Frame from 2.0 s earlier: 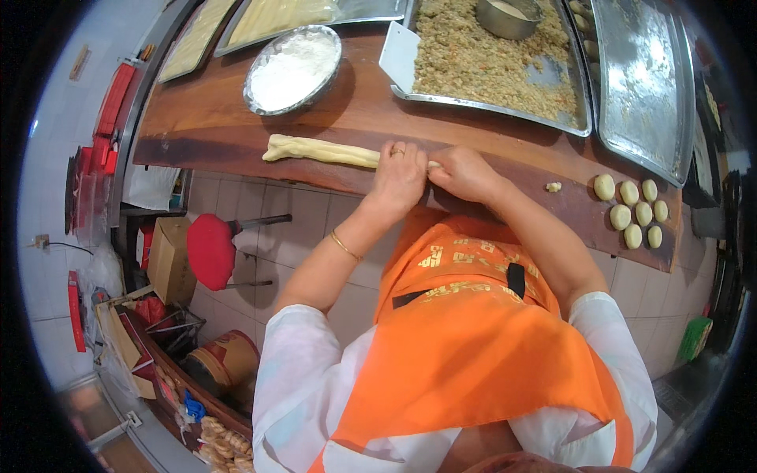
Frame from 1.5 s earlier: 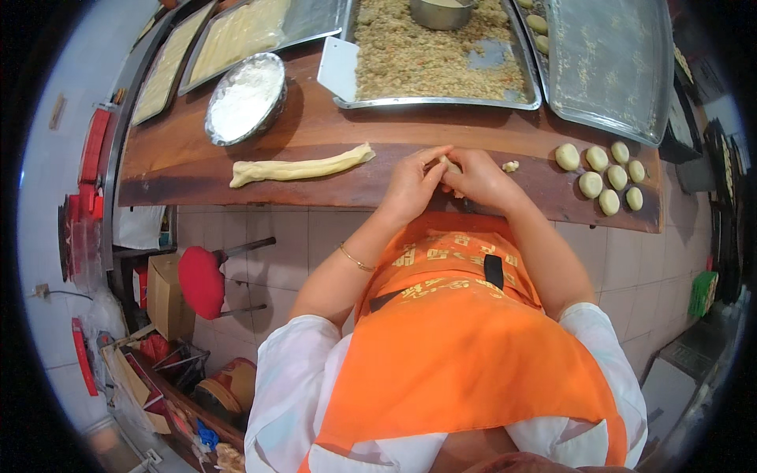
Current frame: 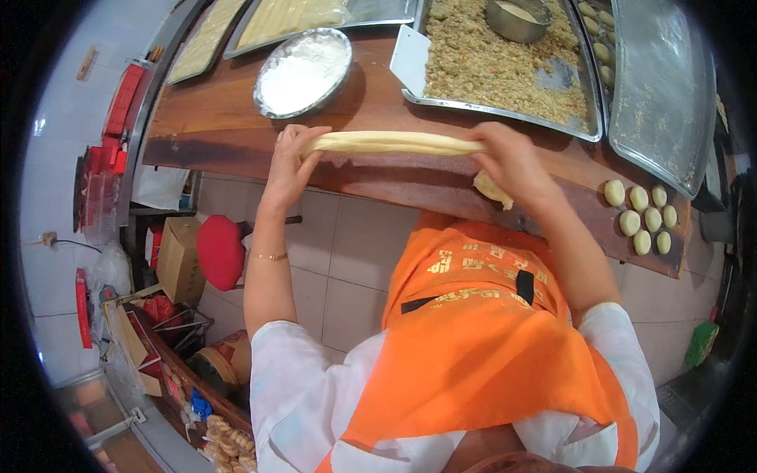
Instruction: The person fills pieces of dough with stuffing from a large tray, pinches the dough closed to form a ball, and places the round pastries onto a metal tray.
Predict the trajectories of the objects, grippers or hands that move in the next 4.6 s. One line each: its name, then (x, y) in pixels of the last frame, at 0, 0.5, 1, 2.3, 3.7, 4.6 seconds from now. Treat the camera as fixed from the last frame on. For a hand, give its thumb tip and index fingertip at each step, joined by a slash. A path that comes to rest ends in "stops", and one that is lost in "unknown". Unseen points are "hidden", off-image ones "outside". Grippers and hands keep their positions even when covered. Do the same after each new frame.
long dough rope: (396, 142) (433, 150) (438, 150) (446, 144) (449, 155) (440, 154)
dough piece / round stuffed pastry: (491, 189) (491, 189) (491, 189) hidden (541, 210) (544, 211)
left hand: (318, 153)/(325, 131) (347, 165)/(351, 138) (344, 164)/(349, 137) (358, 139)/(352, 110) (535, 203)/(523, 190) (525, 174)/(528, 164)
right hand: (476, 156)/(476, 139) (524, 157)/(524, 144) (371, 155)/(365, 136) (382, 151)/(377, 114) (534, 180)/(542, 166) (555, 178)/(547, 171)

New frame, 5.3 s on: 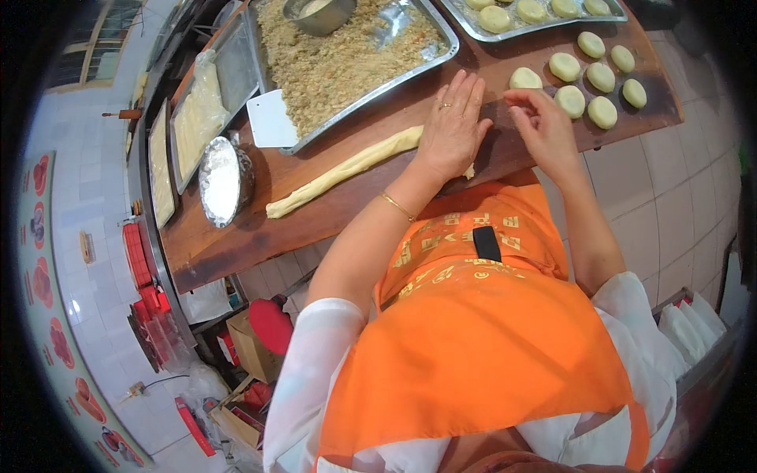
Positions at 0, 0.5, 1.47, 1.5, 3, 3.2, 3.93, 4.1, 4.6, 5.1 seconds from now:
dough piece / round stuffed pastry: (466, 167) (464, 170) (370, 156) (367, 159) (367, 147) (362, 138) (344, 81) (347, 79) (351, 63) (334, 42)
left hand: (484, 118)/(479, 81) (503, 130)/(494, 81) (375, 162)/(377, 137) (373, 163)/(373, 137) (364, 144)/(385, 121) (366, 130)/(381, 112) (345, 75)/(361, 59) (348, 72)/(362, 59) (350, 62)/(363, 51) (344, 53)/(352, 45)
right hand: (513, 109)/(507, 94) (530, 98)/(525, 76) (444, 36)/(435, 33) (443, 37)/(433, 34) (368, 15)/(380, 35) (369, 4)/(359, 18) (377, 20)/(366, 30) (377, 22)/(364, 26) (372, 61)/(342, 43) (358, 59)/(351, 44)

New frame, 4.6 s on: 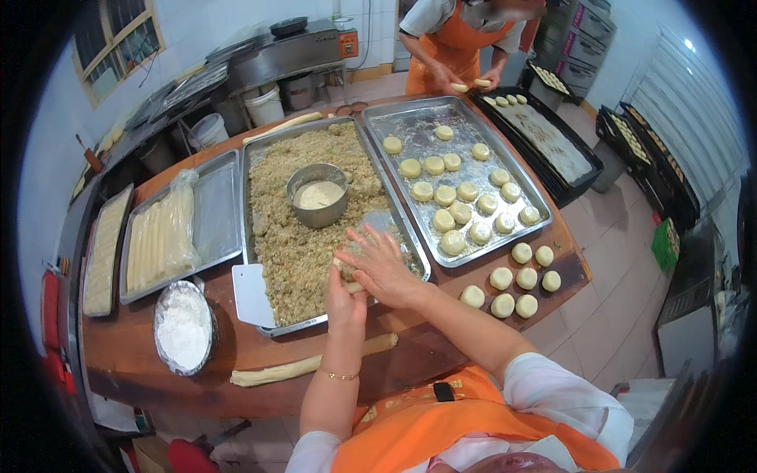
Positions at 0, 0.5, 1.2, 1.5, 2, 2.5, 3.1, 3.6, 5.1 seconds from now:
dough piece / round stuffed pastry: (349, 274) (340, 256) (347, 255) (347, 252) (356, 256) (359, 267) (366, 271) stops
left hand: (334, 261)/(346, 253) (336, 256)/(342, 250) (322, 245)/(349, 238) (326, 244)/(342, 240) (326, 244)/(343, 235) (334, 247)/(349, 250) (351, 251)/(361, 245) (338, 257)/(361, 242) (339, 272)/(360, 260)
right hand: (359, 271)/(341, 251) (351, 269)/(349, 255) (355, 266)/(346, 256) (346, 253)/(339, 219) (355, 249)/(348, 222) (353, 268)/(346, 238) (363, 275)/(348, 246) (358, 293)/(344, 250) (350, 268)/(342, 235)

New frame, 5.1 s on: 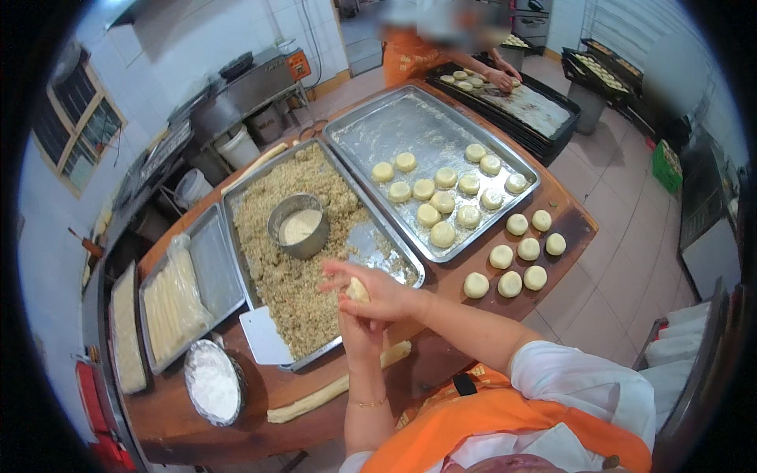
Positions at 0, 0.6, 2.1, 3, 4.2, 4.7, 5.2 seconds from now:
dough piece / round stuffed pastry: (357, 292) (377, 281) (372, 344) (375, 331) (378, 342) (375, 350) (394, 352)
small dough scrap: hidden hidden (385, 327) (387, 310) (394, 327) (398, 338) (410, 349)
left hand: (334, 302)/(353, 283) (355, 286)/(366, 268) (349, 340)/(352, 315) (369, 338)/(362, 315) (359, 335)/(369, 323) (337, 349)/(372, 341) (372, 341)/(400, 333)
right hand: (340, 296)/(325, 267) (362, 283)/(353, 282) (358, 340)/(340, 347) (363, 315)/(343, 332) (390, 332)/(392, 322) (396, 341)/(394, 330) (411, 346)/(406, 342)

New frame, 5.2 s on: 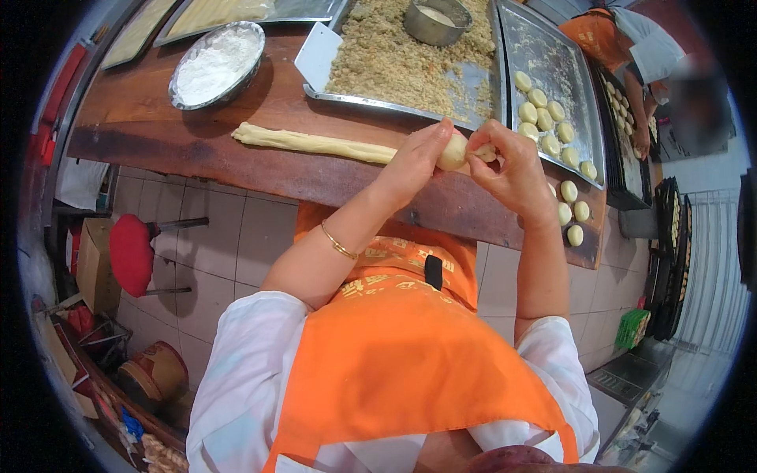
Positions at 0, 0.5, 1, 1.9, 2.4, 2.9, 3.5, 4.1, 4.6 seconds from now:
dough piece / round stuffed pastry: (452, 150) (512, 174) (510, 187) (507, 182) (525, 183) (629, 229) (611, 218) (598, 215) (598, 215)
small dough scrap: (485, 153) (550, 179) (476, 213) (476, 213) (476, 213) (476, 213) (476, 213) hidden hidden
left hand: (448, 121)/(464, 144) (484, 194)/(492, 178) (481, 167)/(483, 153) (477, 174)/(496, 151) (456, 181)/(463, 160) (517, 188)/(516, 188) (378, 178)/(394, 149) (404, 167)/(411, 154) (409, 167)/(409, 164)
right hand: (474, 157)/(477, 148) (531, 178)/(540, 168) (508, 213)/(524, 190) (495, 221)/(495, 206) (481, 217)/(486, 200) (539, 218)/(566, 204) (572, 217)/(574, 214) (416, 173)/(422, 155) (416, 172)/(425, 174)

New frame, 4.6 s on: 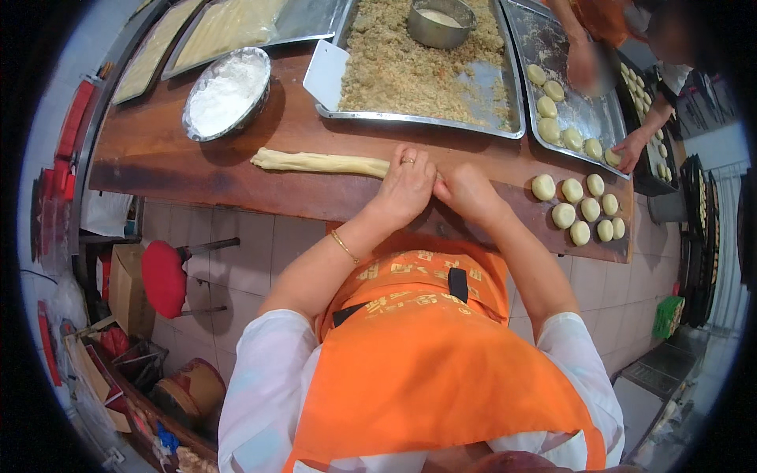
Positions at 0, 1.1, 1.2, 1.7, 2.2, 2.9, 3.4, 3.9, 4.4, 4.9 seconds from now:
long dough rope: (349, 164) (353, 165) (353, 165) (356, 165) (345, 162) (353, 163) (385, 166) stops
left hand: (428, 178)/(427, 174) (453, 196)/(457, 185) (449, 200)/(458, 193) (407, 182)/(416, 168) (418, 179)/(422, 163) (422, 176)/(424, 162) (442, 163)/(457, 149) (478, 192)/(500, 163) (472, 174)/(496, 150) (484, 200)/(514, 176)
right hand: (435, 182)/(445, 183) (468, 194)/(475, 188) (484, 193)/(488, 187) (455, 190)/(455, 174) (430, 175)/(430, 157) (452, 163)/(446, 159) (470, 189)/(467, 174) (528, 195)/(526, 180) (530, 201)/(531, 188) (534, 207)/(533, 196)

